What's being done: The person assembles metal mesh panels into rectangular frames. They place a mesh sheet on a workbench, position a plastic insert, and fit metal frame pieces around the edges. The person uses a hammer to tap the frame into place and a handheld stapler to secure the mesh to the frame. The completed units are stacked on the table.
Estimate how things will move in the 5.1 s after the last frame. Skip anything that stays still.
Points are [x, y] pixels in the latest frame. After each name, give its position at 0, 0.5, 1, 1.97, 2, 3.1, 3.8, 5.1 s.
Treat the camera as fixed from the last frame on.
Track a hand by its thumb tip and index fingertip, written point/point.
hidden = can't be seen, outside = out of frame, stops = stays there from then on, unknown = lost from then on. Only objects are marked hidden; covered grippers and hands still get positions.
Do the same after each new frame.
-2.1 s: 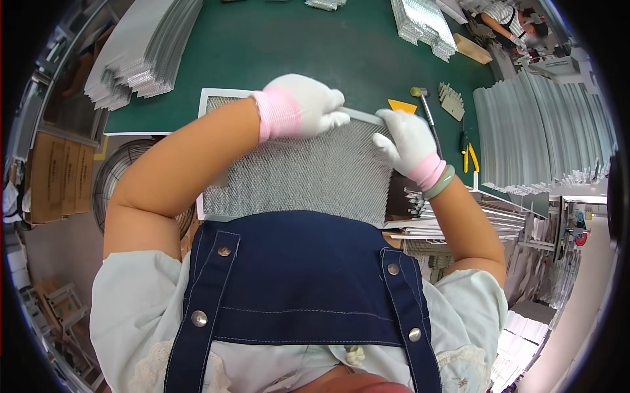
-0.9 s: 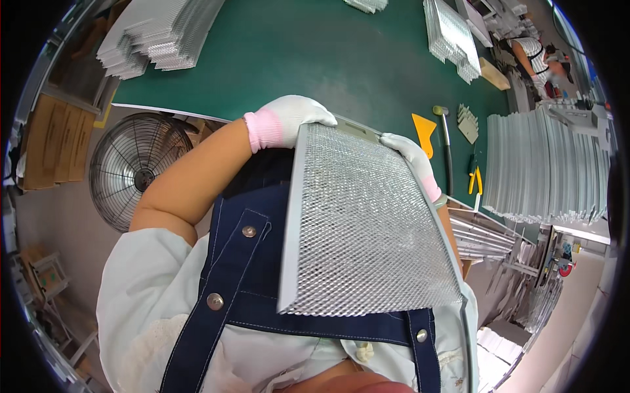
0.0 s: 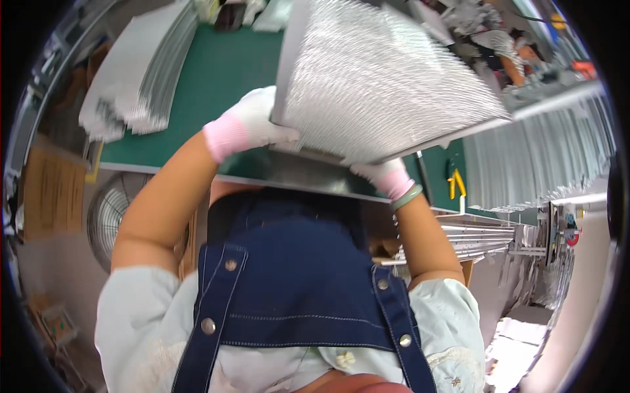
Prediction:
metal-framed mesh filter panel: [364, 93] [375, 87] [376, 83] [360, 151] [361, 150] [364, 143] [362, 143] [358, 155]
left hand: [299, 126]/[307, 98] [343, 17]/[347, 1] [356, 15]/[357, 5] [350, 89]/[349, 89] [351, 90]/[350, 90] [353, 85]/[348, 50] [348, 87]/[346, 51] [348, 89]/[347, 69]
right hand: [354, 169]/[357, 148] [465, 76]/[502, 47] [447, 66]/[452, 30] [415, 115]/[411, 91] [415, 114]/[410, 91] [420, 117]/[418, 99] [421, 122]/[418, 102] [376, 97]/[378, 76]

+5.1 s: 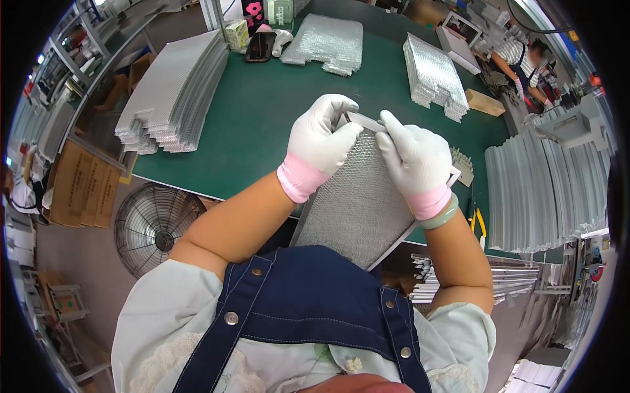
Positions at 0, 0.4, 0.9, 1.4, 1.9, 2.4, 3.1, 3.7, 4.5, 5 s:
metal-framed mesh filter panel: [362, 196] [345, 173] [340, 188] [335, 186] [337, 183] [340, 182] [338, 148] [389, 115] [385, 116] [397, 113]
yellow plastic scraper: [410, 192] [410, 192] [380, 141] [332, 125] [325, 117] [317, 116] [413, 182] [419, 193] stops
black-handled hammer: [428, 180] [428, 180] [428, 180] [428, 180] [428, 180] [428, 180] [428, 180] [467, 186] [483, 180] [453, 207]
left hand: [355, 131]/[354, 110] [314, 93]/[309, 80] [315, 124]/[306, 106] [313, 128]/[305, 104] [322, 127]/[309, 105] [320, 125]/[309, 105] [308, 80]/[301, 54] [413, 192]/[435, 157] [425, 188]/[410, 154] [417, 186]/[418, 158]
right hand: [381, 138]/[384, 117] [429, 173]/[439, 171] [386, 152]/[389, 146] [339, 132]/[346, 131] [321, 136]/[326, 135] [315, 128]/[317, 131] [416, 194]/[424, 195] [460, 201]/[465, 194] [495, 195]/[490, 172] [475, 183]/[474, 181]

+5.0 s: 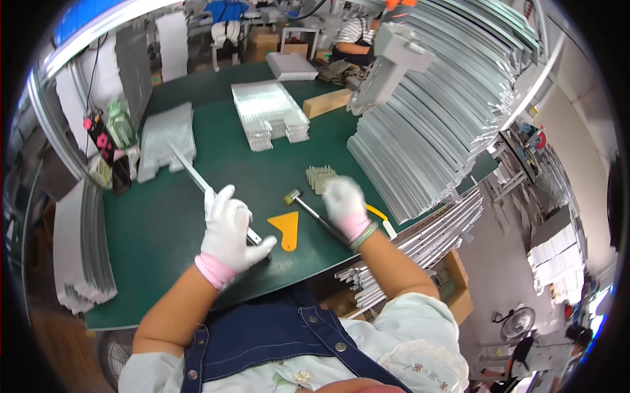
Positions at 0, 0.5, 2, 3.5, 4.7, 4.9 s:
metal-framed mesh filter panel: [212, 196] [221, 201] [220, 197] [229, 200] [203, 271] [198, 249]
orange power screwdriver with gray feeder: [392, 49] [369, 42] hidden [325, 110] [351, 115] [355, 117]
left hand: [266, 240]/[247, 221] [269, 232]/[259, 202] [295, 214]/[278, 199] [304, 204]/[287, 198] [157, 242]/[142, 236] [150, 201]/[139, 191]
right hand: [336, 189]/[336, 187] outside unknown

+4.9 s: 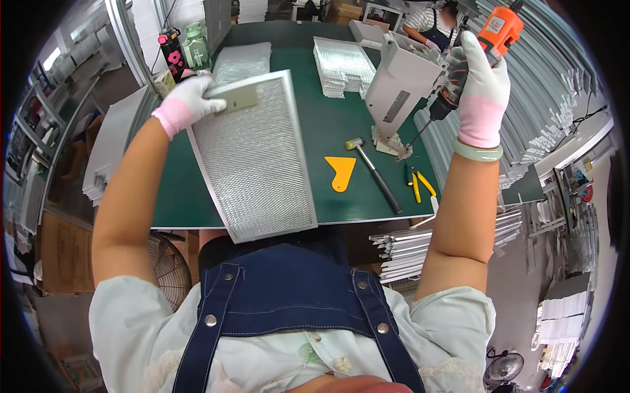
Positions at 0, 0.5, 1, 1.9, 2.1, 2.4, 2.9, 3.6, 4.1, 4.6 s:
metal-framed mesh filter panel: [254, 162] [332, 222] [337, 219] [340, 220] [340, 220] [340, 221] [341, 219] [335, 212] [243, 178] [364, 76]
orange power screwdriver with gray feeder: [433, 79] [420, 106] [442, 84] [443, 91] [443, 92] [442, 98] [387, 101] [376, 78] [428, 47] [461, 16]
left hand: [222, 105]/[213, 95] [298, 211]/[296, 201] [307, 208]/[298, 200] [313, 206]/[309, 199] [314, 206]/[307, 198] [317, 205]/[308, 199] [327, 197]/[324, 189] [319, 191]/[315, 187] [168, 201]/[171, 173] [307, 236]/[342, 177]
right hand: [466, 37]/[470, 44] [459, 66]/[455, 67] [475, 27]/[462, 12] unknown

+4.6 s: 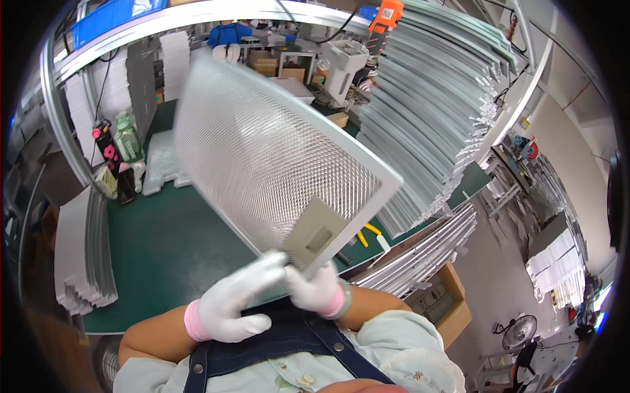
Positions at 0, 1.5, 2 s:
black-handled hammer: [342, 256] [315, 231] [305, 229]
unframed notched mesh sheet: [74, 246] [74, 250] [34, 218]
left hand: [269, 328]/[280, 271] [63, 296]/[55, 284] unknown
right hand: [276, 279]/[273, 256] [323, 250]/[322, 240] [284, 252]/[285, 238]

